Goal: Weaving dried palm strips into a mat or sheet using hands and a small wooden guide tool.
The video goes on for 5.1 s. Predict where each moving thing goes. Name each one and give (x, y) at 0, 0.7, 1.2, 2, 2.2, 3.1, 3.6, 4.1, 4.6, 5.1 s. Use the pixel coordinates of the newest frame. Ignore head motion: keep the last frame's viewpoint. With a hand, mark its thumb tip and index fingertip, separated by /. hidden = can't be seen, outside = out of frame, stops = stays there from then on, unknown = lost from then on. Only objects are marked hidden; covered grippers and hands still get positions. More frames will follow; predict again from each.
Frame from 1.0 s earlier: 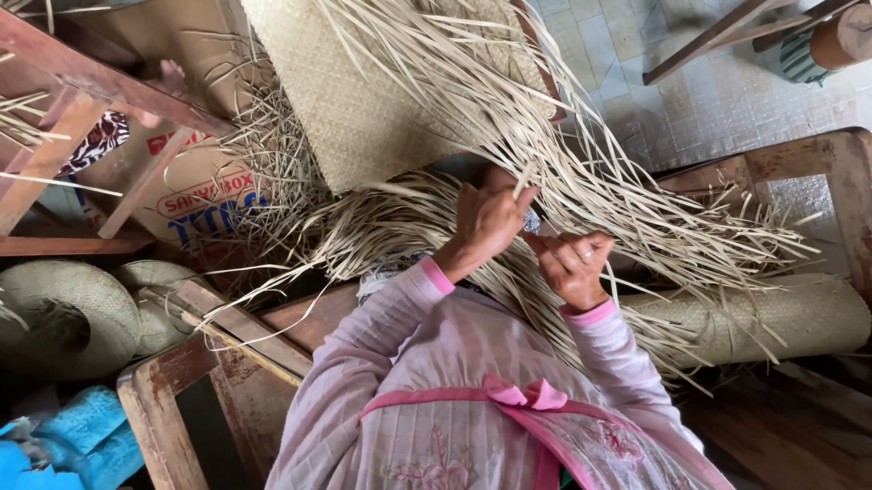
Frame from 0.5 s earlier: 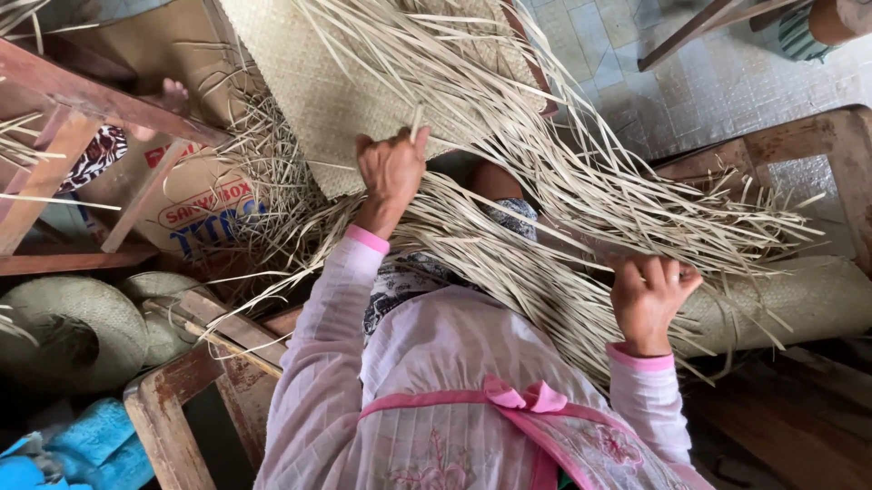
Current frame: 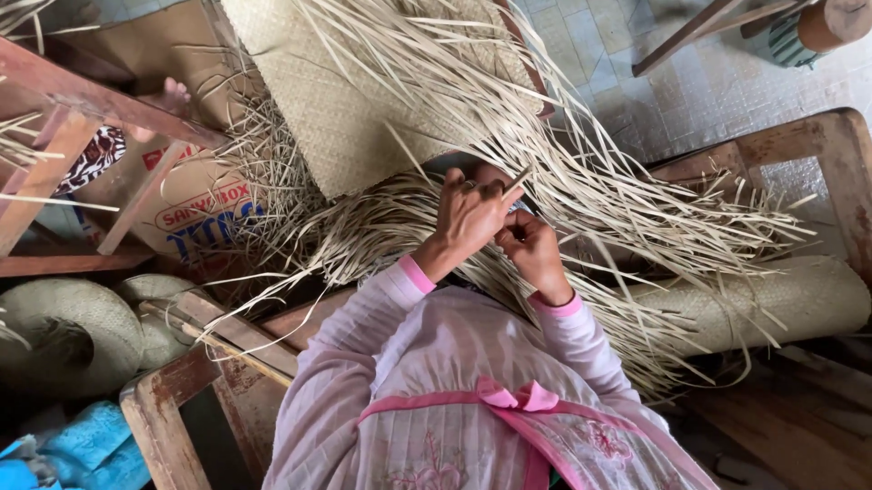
small flat wooden guide tool: (516, 181) (427, 105) (510, 202) (514, 261) (525, 243) (434, 131) (475, 146) (463, 126) (526, 212) (482, 161)
single dried palm strip: (501, 218) (460, 193) (504, 234) (516, 268) (510, 263) (472, 221) (486, 219) (471, 204) (514, 236) (484, 223)
left hand: (520, 191)/(497, 203) (436, 112)/(408, 117) (518, 210)/(496, 222) (521, 255)/(515, 244) (528, 245)/(514, 239) (443, 138)/(422, 146) (482, 163)/(461, 179) (470, 139)/(447, 143) (536, 222)/(517, 225) (491, 163)/(474, 182)
right hand: (494, 232)/(494, 229) (513, 243)/(509, 244) (496, 239)/(492, 244) (517, 246)/(512, 251) (510, 256)/(499, 264) (521, 288)/(507, 297) (514, 248)/(523, 235) (513, 241)/(500, 246) (516, 237)/(508, 252) (502, 246)/(494, 255)

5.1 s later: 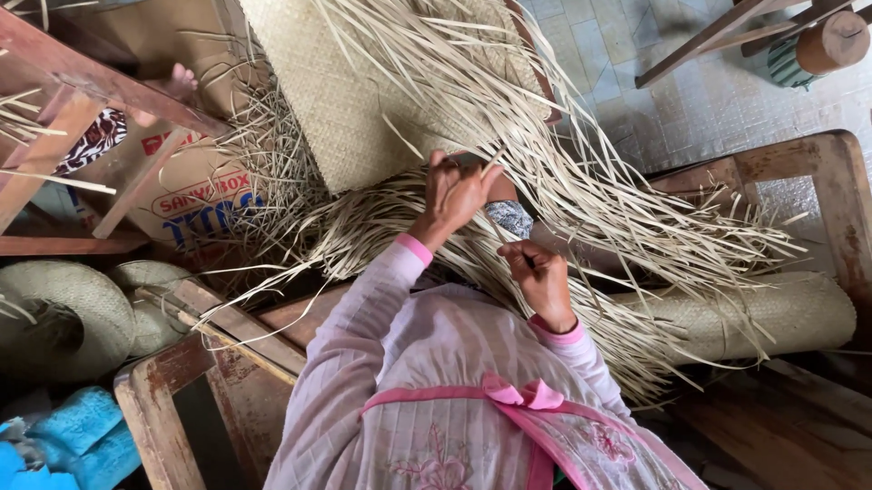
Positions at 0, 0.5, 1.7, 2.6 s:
small flat wooden guide tool: (490, 163) (426, 97) (467, 137) (501, 169)
single dried palm strip: (490, 225) (484, 201) (492, 226) (484, 220)
left hand: (500, 166)/(481, 184) (430, 106)/(415, 105) (488, 133)/(469, 139) (507, 177)/(490, 199)
right hand: (507, 248)/(499, 257) (560, 266)/(542, 272) (530, 286)/(534, 294) (483, 231)/(517, 179)

